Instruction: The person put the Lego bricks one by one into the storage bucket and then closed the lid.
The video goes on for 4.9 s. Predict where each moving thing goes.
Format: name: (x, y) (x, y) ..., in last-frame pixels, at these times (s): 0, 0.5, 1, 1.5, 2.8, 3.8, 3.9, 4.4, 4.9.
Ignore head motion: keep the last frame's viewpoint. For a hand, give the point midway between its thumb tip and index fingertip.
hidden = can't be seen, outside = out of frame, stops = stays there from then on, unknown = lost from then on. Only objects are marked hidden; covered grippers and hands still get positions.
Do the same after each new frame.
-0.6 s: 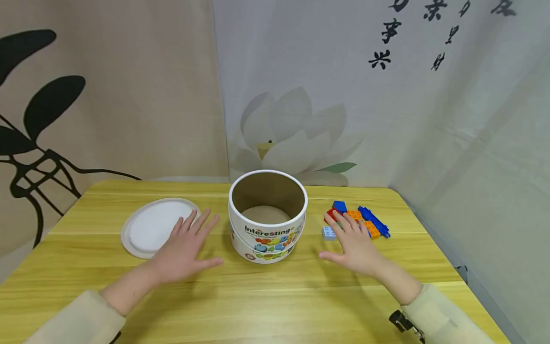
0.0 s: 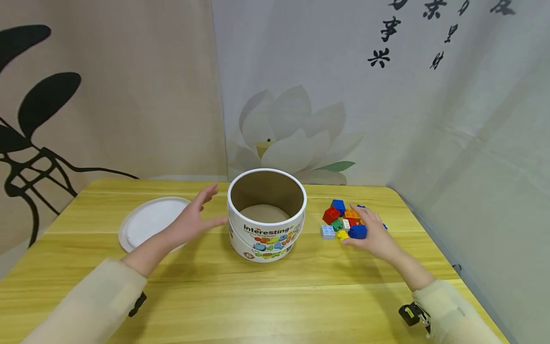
dark blue rounded brick: (358, 231) (358, 231) (358, 231) (358, 233) (359, 205) (311, 183) (305, 183) (287, 190) (257, 218)
left hand: (217, 201) (230, 188) (233, 194) stops
right hand: (340, 223) (354, 225) (354, 228) (354, 229) (353, 202) (306, 180) (300, 180) (284, 185) (301, 181)

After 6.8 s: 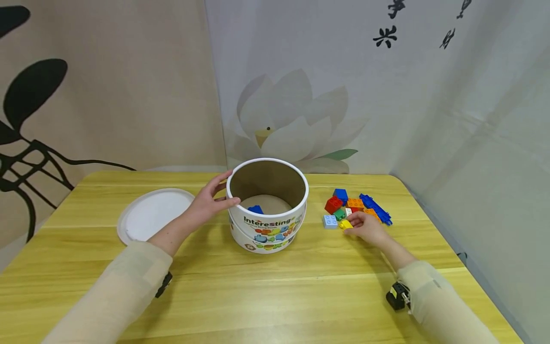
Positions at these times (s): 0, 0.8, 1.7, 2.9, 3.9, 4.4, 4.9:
small yellow brick: (345, 226) (356, 208) (345, 173) hidden hidden hidden hidden
right hand: (340, 226) (350, 208) (339, 173) (300, 168) (329, 211) (324, 222) (328, 218)

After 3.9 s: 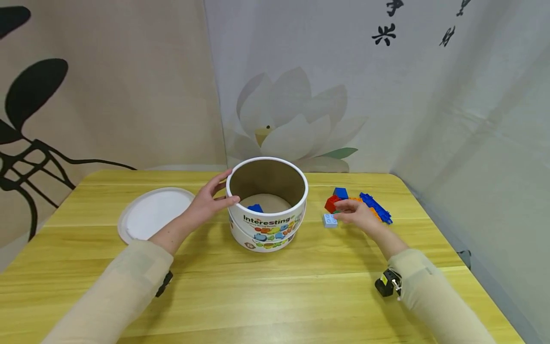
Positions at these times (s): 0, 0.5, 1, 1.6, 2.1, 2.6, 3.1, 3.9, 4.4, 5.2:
light blue square brick: (330, 220) (329, 220) (331, 218) (340, 197) (339, 183) (326, 173) (298, 174) (255, 200) stops
right hand: (328, 210) (323, 221) (327, 217) (335, 197) (334, 182) (321, 172) (295, 173) (318, 171) (332, 186) (329, 200)

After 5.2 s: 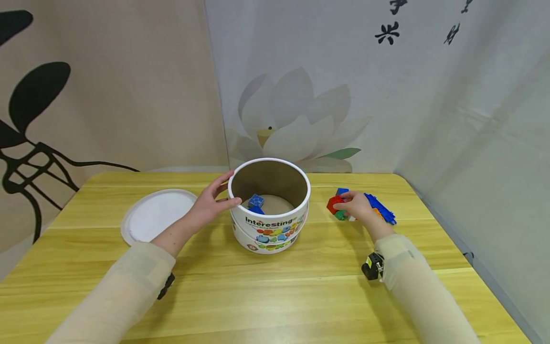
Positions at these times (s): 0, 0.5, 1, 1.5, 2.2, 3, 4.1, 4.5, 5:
red square brick: (335, 204) (335, 200) (339, 192) (342, 182) (338, 170) (303, 166) (262, 212) stops
right hand: (332, 201) (332, 195) (336, 187) (339, 178) (335, 165) (300, 161) (327, 166) (363, 184) (377, 202)

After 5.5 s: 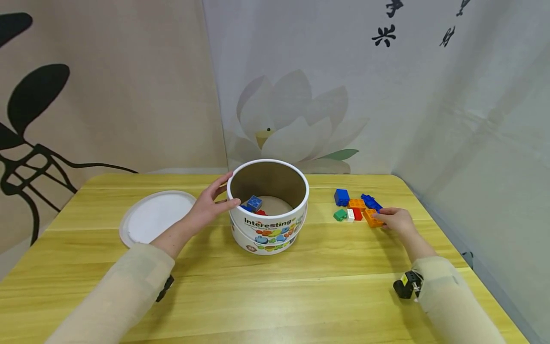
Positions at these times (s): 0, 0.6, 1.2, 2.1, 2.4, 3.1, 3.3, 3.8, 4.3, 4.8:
orange rectangular brick: (373, 218) (370, 218) (373, 211) (363, 187) (354, 178) (316, 165) (304, 165) (280, 177) (270, 210) (270, 210)
right hand: (371, 214) (367, 218) (370, 208) (361, 187) (353, 178) (317, 165) (305, 166) (282, 175) (303, 170) (355, 171)

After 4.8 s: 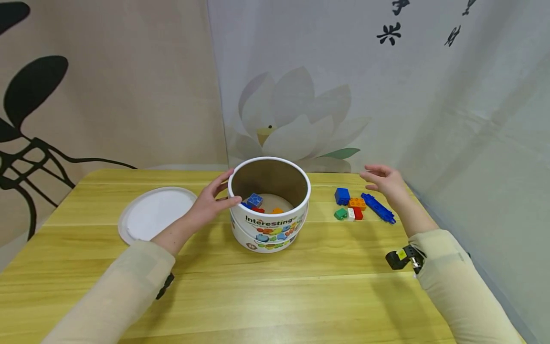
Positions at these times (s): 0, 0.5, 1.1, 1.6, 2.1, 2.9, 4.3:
long blue chassis plate: (378, 208) (378, 208) (378, 208) (376, 208) (381, 210) (385, 195) (336, 167)
right hand: (357, 170) (378, 186) (377, 206) (377, 214) (378, 214) (383, 196) (339, 166)

